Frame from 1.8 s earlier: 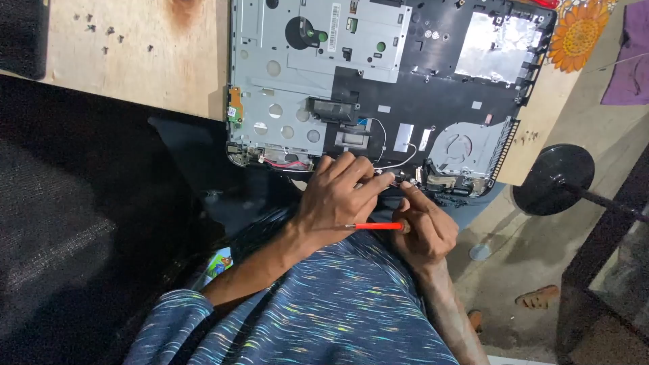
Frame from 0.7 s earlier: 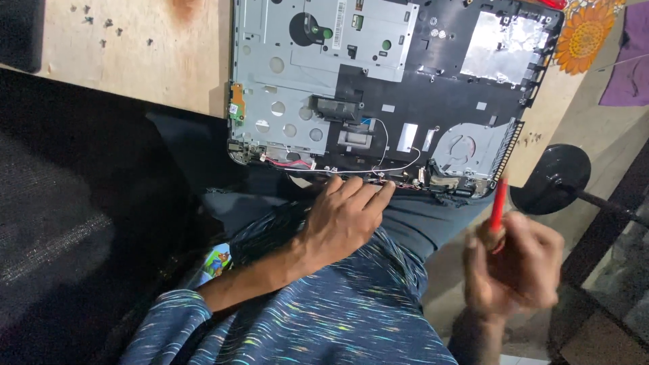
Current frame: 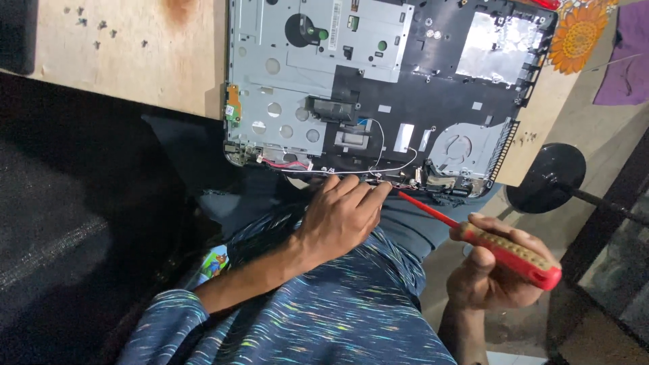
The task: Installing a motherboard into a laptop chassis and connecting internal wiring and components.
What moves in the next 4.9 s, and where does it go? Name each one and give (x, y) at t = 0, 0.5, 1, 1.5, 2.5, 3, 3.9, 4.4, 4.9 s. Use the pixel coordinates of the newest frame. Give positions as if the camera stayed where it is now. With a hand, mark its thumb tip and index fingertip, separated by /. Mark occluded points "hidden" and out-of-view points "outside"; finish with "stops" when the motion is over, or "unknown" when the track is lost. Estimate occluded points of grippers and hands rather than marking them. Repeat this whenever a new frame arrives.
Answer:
red-handled screwdriver: (479, 237) (477, 235) (476, 229) (472, 235) (463, 231) (449, 237) (487, 246) (485, 248) (437, 210)
left hand: (378, 204)/(387, 183) (376, 201)/(386, 183) (379, 202)/(387, 183) (380, 190)/(391, 179) (377, 186)/(389, 176) (371, 190)/(388, 179) (382, 185)/(390, 183) (383, 188)/(397, 180) (375, 185)/(394, 170)
right hand: (482, 257)/(523, 241) (479, 248)/(518, 236) (475, 231)/(515, 232) (466, 227)/(512, 238) (448, 221)/(494, 225) (436, 236)/(463, 225) (492, 254)/(531, 249) (491, 254)/(533, 251) (413, 210)/(413, 189)

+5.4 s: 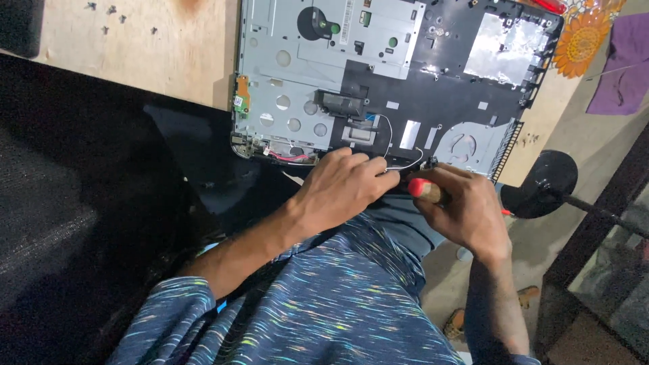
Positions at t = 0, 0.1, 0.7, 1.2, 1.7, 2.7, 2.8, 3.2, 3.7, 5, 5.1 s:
red-handled screwdriver: (436, 194) (438, 190) (436, 187) (437, 187) (434, 189) (434, 179) (433, 177) (431, 170) (417, 141) (335, 165) (334, 164)
black speaker module: (341, 103) (341, 103) (341, 103) (341, 103) (341, 103) (341, 103) (341, 103) (341, 103) (341, 103) (297, 156) (294, 157)
thin white antenna wire: (398, 168) (399, 168) (409, 166) (410, 165) (399, 169) (393, 169) (392, 169) (387, 169) (302, 173) stops
left hand: (381, 176)/(385, 180) (381, 174)/(381, 179) (382, 166)/(377, 179) (385, 179)/(388, 169) (386, 184)/(385, 184) (379, 189)/(378, 189) (381, 192)/(381, 190) (387, 195)/(390, 192) (264, 173)/(260, 157) (278, 171)/(273, 159) (274, 171)/(268, 154)
right hand: (416, 202)/(410, 183) (419, 199)/(413, 178) (423, 204)/(418, 184) (419, 204)/(416, 184) (419, 207)/(416, 185) (412, 195)/(415, 186) (414, 194)/(416, 184) (417, 190)/(420, 175) (394, 141)/(398, 130) (320, 174)/(310, 149) (318, 175)/(308, 149)

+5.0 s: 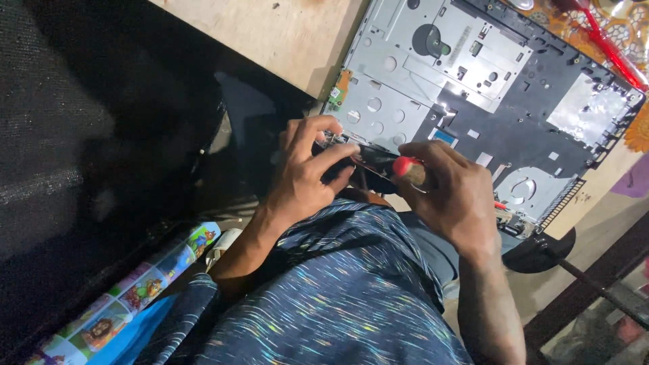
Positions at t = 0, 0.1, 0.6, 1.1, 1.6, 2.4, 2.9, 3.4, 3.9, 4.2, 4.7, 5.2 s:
red-handled screwdriver: (418, 175) (417, 175) (409, 169) (402, 167) (426, 166) (436, 179) (407, 209) (394, 205) (466, 227) (542, 235) (549, 242) (528, 244)
black speaker module: (377, 158) (375, 158) (369, 154) (365, 154) (373, 158) (377, 161) (375, 159) stops
thin white antenna wire: (379, 174) (379, 174) (379, 174) (379, 174) (379, 174) (379, 174) (386, 181) (383, 181) (406, 191) (406, 191) (406, 191) (439, 203)
left hand: (351, 167)/(356, 155) (346, 166)/(353, 150) (344, 164)/(348, 146) (353, 167)/(360, 142) (357, 166)/(361, 142) (358, 167)/(369, 145) (372, 178)/(387, 155) (379, 175)/(387, 153) (356, 171)/(363, 146) (369, 166)/(367, 147) (398, 179)/(402, 164) (450, 206)/(461, 197)
right hand: (399, 180)/(398, 155) (396, 181)/(396, 154) (389, 181)/(391, 151) (387, 179)/(385, 147) (392, 183)/(406, 130) (410, 182)/(429, 134) (387, 204)/(393, 200) (392, 207)/(394, 198) (456, 212)/(458, 211) (525, 217)/(544, 219) (528, 222)/(544, 213) (509, 233)/(517, 215)

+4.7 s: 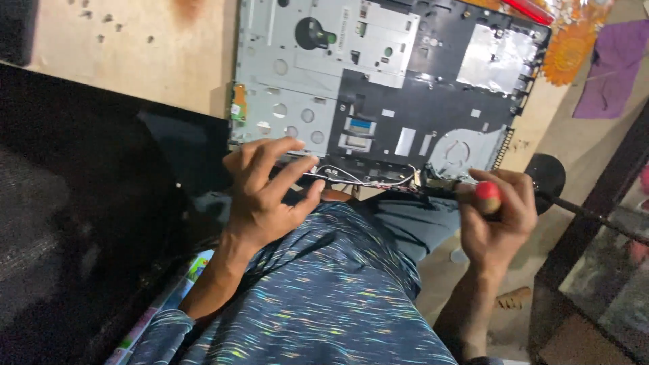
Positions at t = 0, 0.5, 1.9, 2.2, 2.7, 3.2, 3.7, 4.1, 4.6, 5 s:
red-handled screwdriver: (488, 200) (467, 206) (481, 114) (469, 101) (473, 102) (483, 107) stops
thin white antenna wire: (363, 182) (393, 183) (372, 183) (375, 183) (385, 185) (380, 194) (383, 188) (382, 186) (378, 187) (380, 191)
left hand: (319, 178)/(313, 163) (385, 188)/(390, 177) (351, 185)/(359, 170) (360, 190)/(365, 180) (372, 191)/(379, 186) (365, 198)/(368, 199) (364, 191)/(374, 181) (363, 192)/(372, 185) (357, 189)/(363, 180) (354, 189)/(362, 184)
right hand: (463, 185)/(475, 172) (449, 200)/(453, 180) (475, 121)/(479, 89) (460, 103)/(463, 76) (463, 112)/(470, 80) (417, 174)/(418, 161) (411, 182)/(405, 169) (407, 180)/(406, 180) (403, 184)/(407, 178) (407, 198)/(407, 194)

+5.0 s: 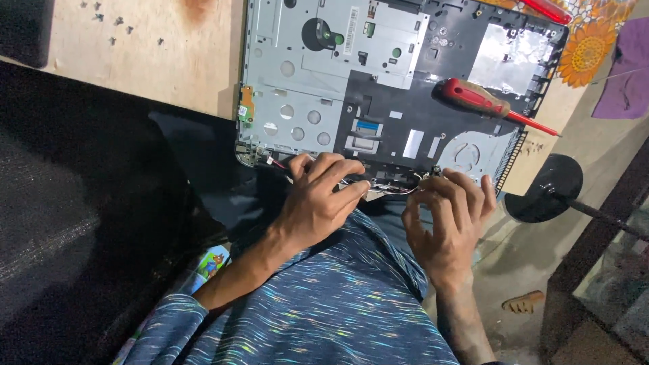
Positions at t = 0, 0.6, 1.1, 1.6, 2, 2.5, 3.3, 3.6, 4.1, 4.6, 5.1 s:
red-handled screwdriver: (495, 106) (495, 106) (495, 106) (495, 106) (495, 106) (495, 106) (481, 105) (475, 99) outside outside outside
green motherboard with fan: hidden hidden hidden hidden outside outside outside outside outside (286, 104) (359, 45)
thin white antenna wire: (387, 193) (387, 195) (377, 193) (377, 201) (361, 197) stops
left hand: (360, 190)/(368, 186) (357, 195)/(367, 193) (356, 198)/(358, 184) (353, 184)/(348, 185) (345, 109)/(342, 97) outside outside outside (134, 147)/(127, 109) (209, 205)/(210, 181) (273, 167)/(268, 143)
right hand: (414, 200)/(414, 196) (424, 191)/(431, 180) (408, 182)/(416, 185) (413, 201)/(422, 207) (417, 212)/(424, 211) (435, 220)/(444, 218) (478, 146)/(499, 111) (480, 127)/(482, 97) outside outside (458, 207)/(450, 154)

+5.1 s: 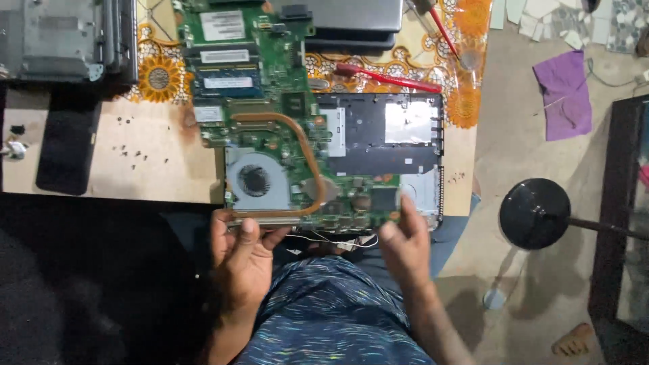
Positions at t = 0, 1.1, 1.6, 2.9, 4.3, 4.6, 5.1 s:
green motherboard with fan: (279, 137) (338, 170) (363, 167) (390, 162) stops
left hand: (248, 224)/(244, 208) (238, 195)/(238, 166) (270, 204)/(265, 177) (312, 203)/(294, 161) (322, 214)/(302, 170) (313, 212)/(303, 162) (323, 214)/(302, 166)
right hand: (383, 225)/(377, 190) (405, 165)/(409, 144) (431, 164)/(443, 137) (447, 203)/(450, 188) (435, 212)/(456, 189) (433, 210)/(453, 190) (430, 209)/(450, 191)

